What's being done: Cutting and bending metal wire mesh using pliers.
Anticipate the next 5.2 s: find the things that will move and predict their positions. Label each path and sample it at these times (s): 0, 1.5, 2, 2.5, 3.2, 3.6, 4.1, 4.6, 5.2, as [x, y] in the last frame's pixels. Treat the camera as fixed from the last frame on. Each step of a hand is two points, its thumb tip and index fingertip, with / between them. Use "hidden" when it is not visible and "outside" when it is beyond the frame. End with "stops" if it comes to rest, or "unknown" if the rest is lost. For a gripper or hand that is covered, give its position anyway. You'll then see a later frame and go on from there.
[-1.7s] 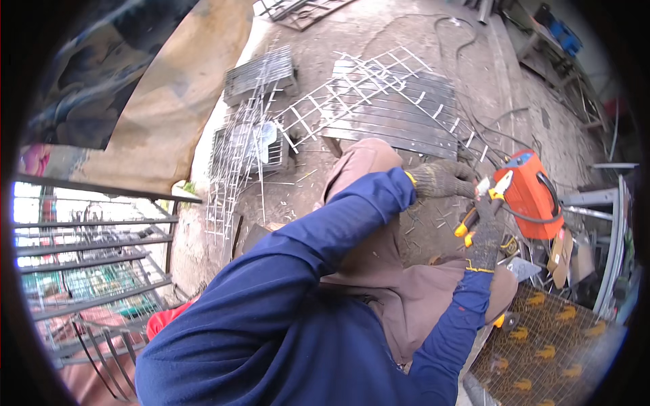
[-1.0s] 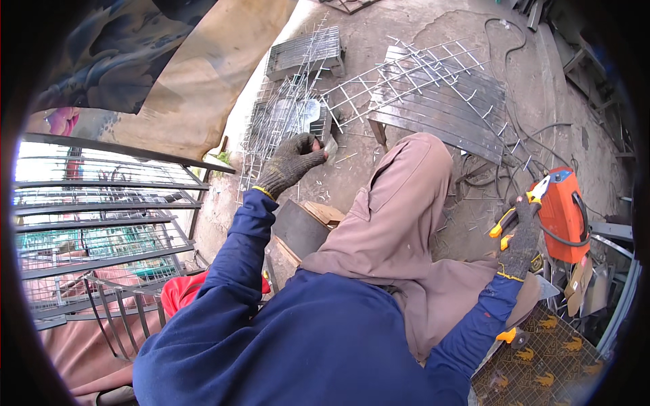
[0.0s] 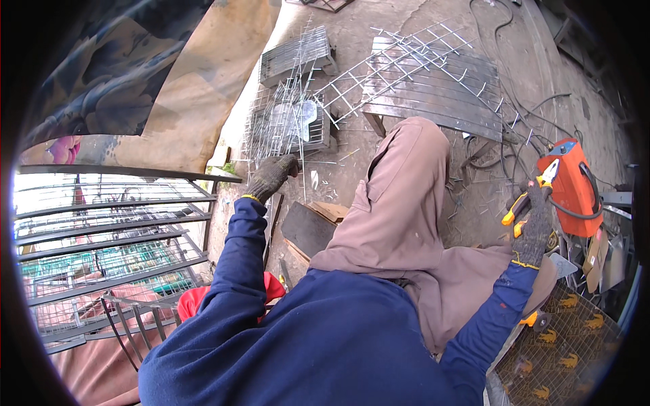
yellow and black pliers: [537, 190] [521, 143] [508, 158] [522, 198] [491, 179] [474, 173] [478, 170] [472, 167] [472, 163]
narrow ladder-like wire mesh strip: [298, 110] [494, 90] [479, 81] [546, 77] [536, 58] [540, 66] [554, 74] [547, 75] [554, 78]
left hand: [296, 162]/[294, 173] [493, 105]/[489, 119] [479, 93]/[474, 96] [506, 115]/[511, 89] [491, 102]/[492, 77] [490, 105]/[496, 80] [501, 120]/[507, 88] [500, 90]/[500, 91] [495, 81]/[505, 92]
right hand: [529, 192]/[528, 184] [499, 139]/[503, 136] [500, 171]/[501, 159] [507, 207]/[517, 194] [485, 194]/[488, 181] [465, 188]/[476, 167] [471, 186]/[475, 170] [462, 186]/[471, 164] [465, 180]/[465, 172]

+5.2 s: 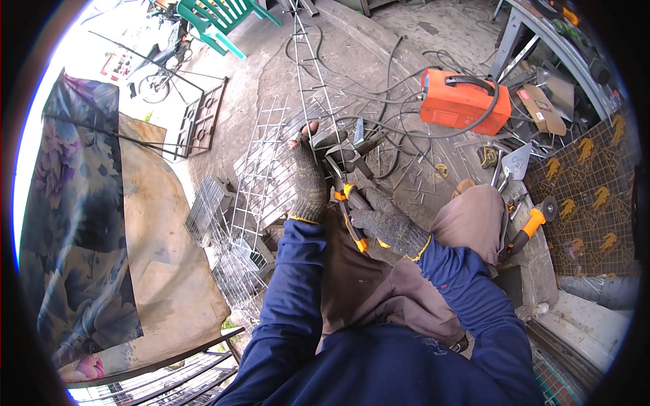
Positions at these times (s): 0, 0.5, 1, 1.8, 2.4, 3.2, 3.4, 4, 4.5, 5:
yellow and black pliers: [346, 197] [345, 195] [345, 199] [363, 180] [365, 200] [389, 188] [388, 182] [375, 193] [385, 191] [378, 190]
narrow ladder-like wire mesh strip: [314, 86] [317, 85] [311, 87] [359, 75] [404, 83] [470, 94] [467, 96] [464, 113] [487, 129] [479, 141]
left hand: [290, 140]/[319, 126] [293, 139]/[320, 125] [290, 148]/[318, 130] [342, 156]/[372, 155] [364, 203]/[366, 179] [358, 162]/[376, 165] [351, 146]/[380, 155] [360, 163]/[370, 166] [355, 154]/[372, 165] [326, 146]/[341, 140]
right hand: [351, 215]/[350, 207] [348, 217]/[347, 199] [342, 223]/[345, 225] [349, 203]/[348, 207] [360, 226]/[356, 220] [384, 220]/[377, 217] [380, 215]/[374, 211] [374, 217]/[367, 220] [379, 224]/[372, 224] [373, 222]/[366, 218]

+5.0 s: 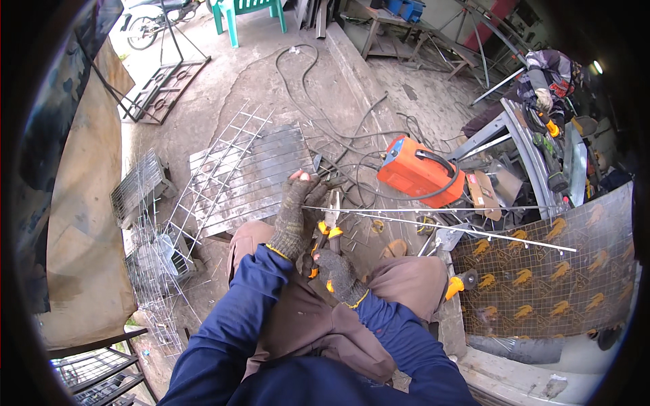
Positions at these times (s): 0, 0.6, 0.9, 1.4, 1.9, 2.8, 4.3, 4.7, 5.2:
yellow and black pliers: [329, 232] [328, 246] [329, 250] [328, 245] [314, 253] [313, 275] [326, 287] [321, 303] [313, 310]
narrow ladder-like wire mesh strip: [439, 218] [430, 228] [426, 234] [395, 228] [388, 230] [368, 298] [380, 290] [370, 318] [369, 322]
left hand: [305, 179]/[315, 177] [322, 184]/[331, 191] [332, 195]/[339, 199] [304, 201]/[331, 184] [293, 204]/[339, 199] [316, 216]/[331, 232] [346, 225]/[348, 229] [343, 242]/[354, 251] [327, 252]/[333, 234]
right hand: [317, 261]/[310, 256] [319, 278]/[305, 270] [322, 275]/[303, 273] [326, 271]/[298, 267] [307, 282]/[284, 282] [313, 308]/[288, 308] [332, 323]/[297, 322] [324, 338]/[294, 338] [320, 341]/[286, 344]

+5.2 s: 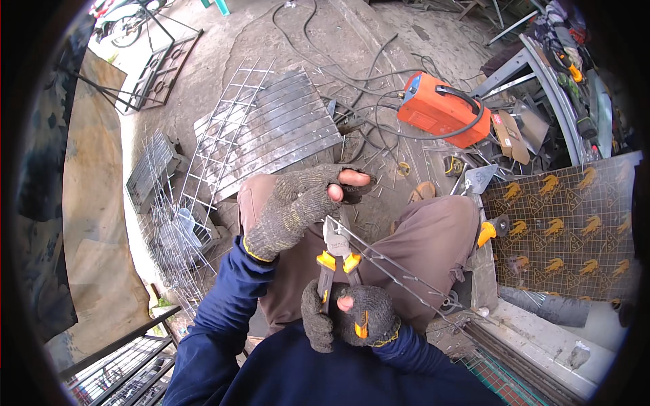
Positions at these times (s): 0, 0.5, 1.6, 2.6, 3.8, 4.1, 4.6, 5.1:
yellow and black pliers: [338, 265] [353, 256] [372, 246] [354, 249] [351, 259] [356, 246] [360, 231] [354, 251]
narrow ladder-like wire mesh strip: [401, 276] [413, 269] [442, 175] [431, 174] [413, 264] [427, 239] [415, 170] [424, 250]
left hand: [348, 196]/[354, 176] [353, 238]/[359, 196] [372, 268]/[357, 201] [352, 228]/[368, 180] [382, 169]/[379, 187] [358, 224]/[358, 183] [341, 211]/[355, 173] [365, 169]/[350, 157]
right hand: [347, 301]/[312, 306] [356, 295]/[327, 295] [362, 277]/[342, 281] [353, 287]/[317, 287] [370, 301]/[327, 304] [369, 276]/[329, 282] [357, 262]/[329, 266] [371, 293]/[331, 300]

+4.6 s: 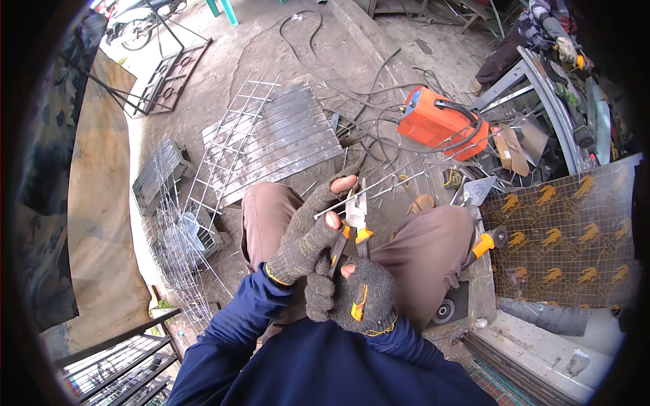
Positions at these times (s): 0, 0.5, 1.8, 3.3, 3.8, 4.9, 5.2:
yellow and black pliers: [354, 236] [347, 254] [338, 228] [369, 208] stops
narrow ladder-like wire mesh strip: [406, 180] [412, 252] [406, 151] [389, 157] [390, 163] [386, 163] [384, 165]
left hand: [336, 216]/[350, 182] [357, 177]/[346, 167] [307, 188]/[336, 177] [340, 157]/[349, 157] [350, 161]/[359, 158] stops
right hand: [351, 266]/[324, 269] [362, 293]/[324, 299] [338, 276]/[326, 270] [364, 242]/[365, 233] [362, 229]/[363, 223] [361, 225]/[364, 225] [358, 219]/[362, 219]

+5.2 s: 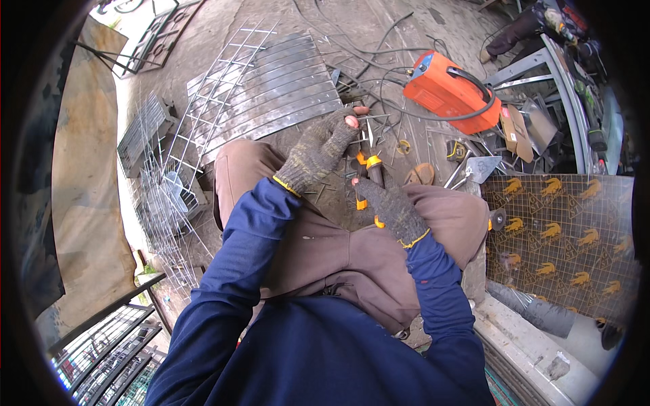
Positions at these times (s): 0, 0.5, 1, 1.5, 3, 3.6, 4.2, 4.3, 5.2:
yellow and black pliers: [370, 165] [378, 167] [391, 186] [390, 187] [381, 164] [367, 161] [360, 161] [367, 161] [365, 175]
narrow ladder-like wire mesh strip: [391, 124] [390, 130] [395, 166] [390, 165] [376, 143] [371, 142] [361, 136] [354, 138] [356, 115]
left hand: [355, 117]/[366, 114] [372, 145]/[365, 108] [399, 195]/[404, 168] [405, 191]/[406, 171] [363, 181]/[364, 182] [367, 192]/[372, 194] [351, 182]/[349, 186] [348, 168]/[344, 164] [341, 112]/[344, 109]
right hand: [355, 183]/[359, 182] [359, 187]/[361, 184] [367, 227]/[367, 217] [377, 234]/[377, 220] [360, 192]/[362, 195] [363, 186]/[355, 187] [346, 185]/[346, 184] [346, 184]/[348, 186] [352, 206]/[352, 199]

